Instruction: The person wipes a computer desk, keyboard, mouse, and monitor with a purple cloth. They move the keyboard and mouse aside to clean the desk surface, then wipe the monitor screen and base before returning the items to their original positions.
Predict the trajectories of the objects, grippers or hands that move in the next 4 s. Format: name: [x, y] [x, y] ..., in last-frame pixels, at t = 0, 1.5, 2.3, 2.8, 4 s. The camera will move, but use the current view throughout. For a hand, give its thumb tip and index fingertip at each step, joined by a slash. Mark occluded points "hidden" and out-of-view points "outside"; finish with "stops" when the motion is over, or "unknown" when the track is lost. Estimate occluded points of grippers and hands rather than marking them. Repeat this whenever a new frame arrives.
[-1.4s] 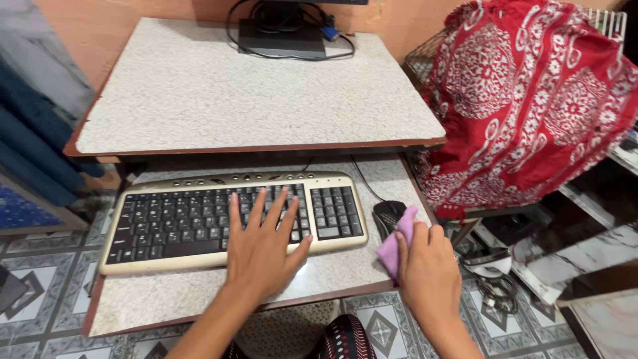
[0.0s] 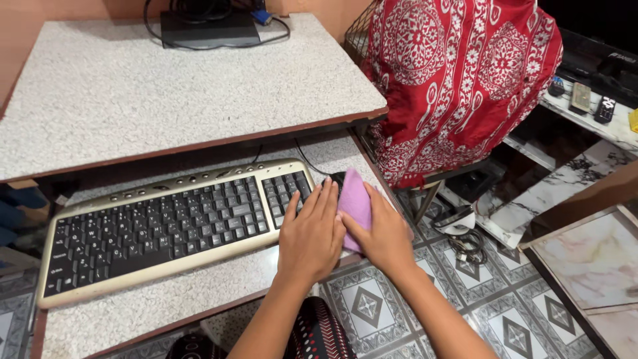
purple cloth: [354, 207] [276, 183] [267, 178] [275, 168] [309, 163]
black wired mouse: [337, 181] [278, 182] [262, 201] [270, 192] [275, 189]
left hand: [339, 216]/[332, 184] [280, 213]/[245, 175] [276, 210]/[237, 174] [275, 214]/[254, 176] [281, 218]/[262, 180]
right hand: [343, 214]/[367, 183] [284, 203]/[272, 186] [281, 204]/[255, 181] [287, 191]/[267, 169] [317, 191]/[307, 174]

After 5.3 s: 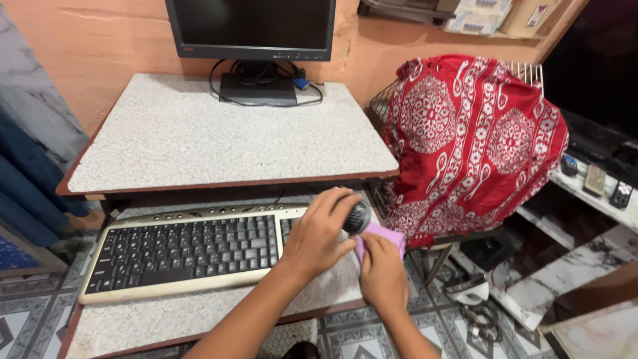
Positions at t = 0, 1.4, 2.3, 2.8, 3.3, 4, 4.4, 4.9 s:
purple cloth: [383, 243] [379, 242] [337, 207] [368, 225] [365, 271] [371, 261] stops
black wired mouse: [352, 213] [333, 153] [333, 153] [333, 153] [333, 153] [333, 153] [333, 153] hidden
black and beige keyboard: [207, 249] [207, 249] [207, 249] [207, 249] [207, 249] [207, 249] [211, 220] [223, 157]
left hand: [355, 241]/[354, 195] [293, 207]/[305, 201] [279, 235]/[271, 206] [279, 233]/[268, 205] [278, 234]/[269, 206] [267, 292]/[270, 243] [248, 218]/[244, 210] [252, 116]/[268, 108]
right hand: [367, 251]/[365, 235] [369, 252]/[364, 235] [330, 209]/[338, 220] [359, 231]/[362, 212] [355, 282]/[362, 249] [352, 274]/[366, 245] stops

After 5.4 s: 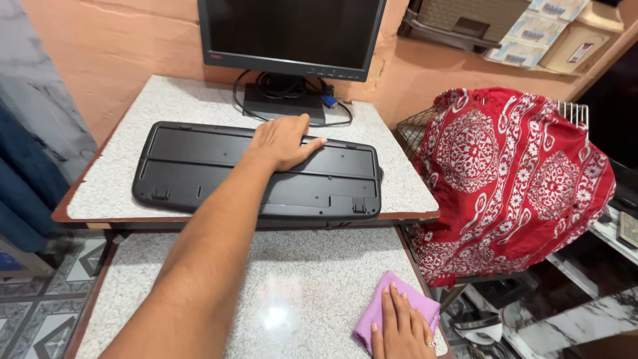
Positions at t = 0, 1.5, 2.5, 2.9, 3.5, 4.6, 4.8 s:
purple cloth: [396, 314] [397, 277] [405, 314] [231, 350] [266, 349] [217, 317] [133, 329]
black and beige keyboard: [257, 172] [271, 171] stops
left hand: [317, 138]/[299, 135] [209, 325]/[204, 276] [199, 318]/[190, 277] [196, 321]/[193, 280] [195, 325]/[195, 283] [248, 330]/[234, 295] [182, 323]/[152, 278]
right hand: [375, 327]/[389, 292] [376, 286]/[392, 253] [382, 319]/[403, 289] outside/[218, 326] [355, 334]/[366, 292] [365, 329]/[371, 284] [364, 328]/[369, 283]

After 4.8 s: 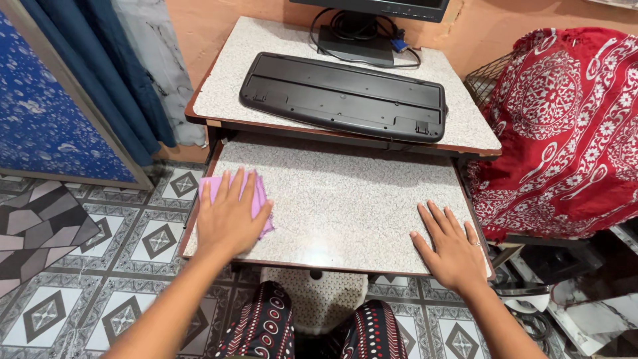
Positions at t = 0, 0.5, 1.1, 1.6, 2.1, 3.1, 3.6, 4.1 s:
purple cloth: [235, 204] [378, 199] [230, 184] [307, 206] [381, 223] [359, 214] [440, 188] [378, 242]
left hand: [272, 203]/[250, 169] [399, 200]/[404, 173] [252, 186]/[245, 159] [337, 207]/[318, 177] [406, 229]/[394, 192] [311, 216]/[300, 179] stops
right hand: [415, 237]/[423, 204] [415, 238]/[424, 205] [414, 239]/[423, 206] [413, 236]/[422, 205] [416, 238]/[425, 205] [328, 219]/[347, 196] [421, 187]/[431, 167] [349, 252]/[366, 219]

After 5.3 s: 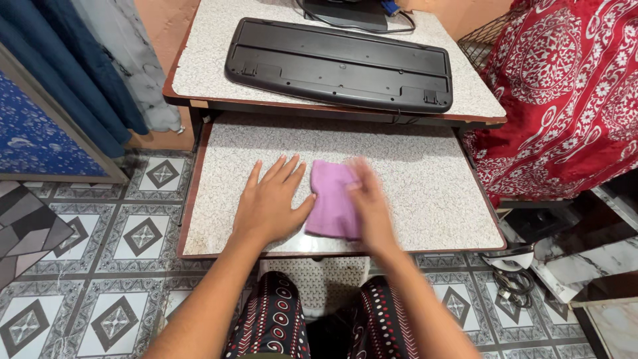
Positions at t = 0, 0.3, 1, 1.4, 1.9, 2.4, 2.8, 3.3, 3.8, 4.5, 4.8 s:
purple cloth: [336, 199] [336, 199] [336, 199] [305, 187] [218, 214] [361, 227] [374, 207] [374, 207] [374, 207] [368, 225] [402, 220]
black and beige keyboard: [339, 66] [339, 66] [339, 66] [339, 66] [339, 66] [339, 66] [339, 66] [339, 66] [335, 71] [334, 96] [309, 158]
left hand: [313, 199]/[301, 164] [314, 198]/[301, 162] [317, 171]/[317, 150] [342, 195]/[325, 154] [261, 208]/[229, 174] [397, 230]/[373, 193] [362, 133]/[379, 119] [331, 75]/[336, 44] [327, 97]/[337, 9] [329, 79]/[342, 63] [289, 159]/[302, 153]
right hand: [353, 187]/[361, 161] [411, 203]/[436, 174] [406, 204]/[431, 177] [407, 207]/[432, 179] [407, 207]/[432, 177] [404, 212]/[431, 184] [450, 150]/[444, 137] [438, 93]/[434, 64] [413, 104]/[414, 82] [366, 225]/[376, 193] [414, 231]/[416, 207]

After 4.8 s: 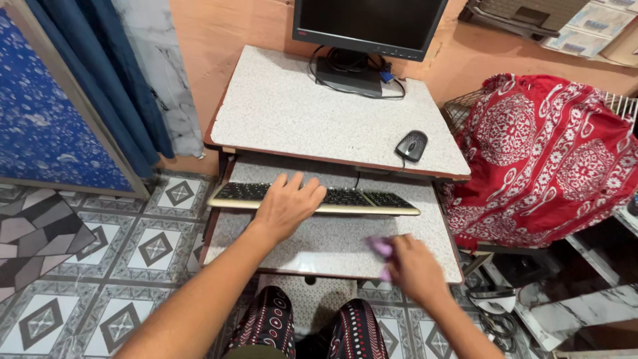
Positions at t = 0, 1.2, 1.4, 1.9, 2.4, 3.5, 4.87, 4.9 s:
purple cloth: [384, 255] [431, 255] [430, 259] [432, 258] [437, 263] [426, 257] [347, 212] [362, 213]
black and beige keyboard: [313, 199] [325, 210] stops
left hand: [298, 199]/[308, 196] [324, 246]/[334, 231] [320, 247]/[329, 232] [308, 239]/[323, 235] [323, 249]/[335, 231] [273, 217]/[236, 190] [256, 210]/[243, 189] [256, 210]/[243, 189]
right hand: [392, 265]/[395, 246] [431, 266]/[429, 242] [430, 269]/[429, 244] [430, 268]/[431, 245] [433, 273]/[436, 252] [422, 255]/[432, 238] [329, 220]/[334, 195] [342, 216]/[349, 192]

